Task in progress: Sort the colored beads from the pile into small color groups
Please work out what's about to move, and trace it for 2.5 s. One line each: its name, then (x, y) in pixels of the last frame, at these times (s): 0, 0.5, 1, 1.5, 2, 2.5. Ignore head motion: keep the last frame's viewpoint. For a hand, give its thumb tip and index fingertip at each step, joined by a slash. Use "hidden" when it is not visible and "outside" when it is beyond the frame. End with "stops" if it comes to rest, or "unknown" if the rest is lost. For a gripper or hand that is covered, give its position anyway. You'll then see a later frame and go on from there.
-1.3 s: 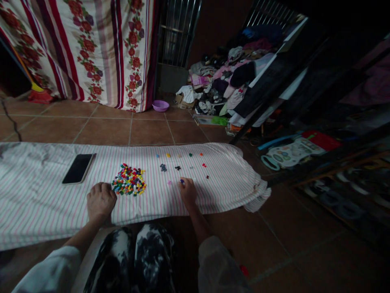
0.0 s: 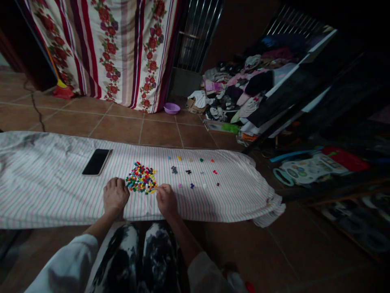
right hand: (159, 192)/(154, 188) (144, 181)/(140, 178) (140, 177)/(136, 175) (140, 177)/(137, 176) (144, 181)/(142, 179) (151, 181)/(148, 181)

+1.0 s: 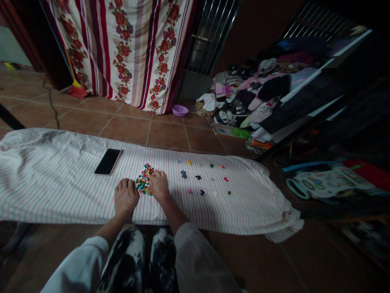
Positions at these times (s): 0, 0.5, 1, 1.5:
right hand: (149, 180)/(145, 178) (150, 181)/(147, 179) (154, 185)/(152, 183) (160, 185)/(158, 185)

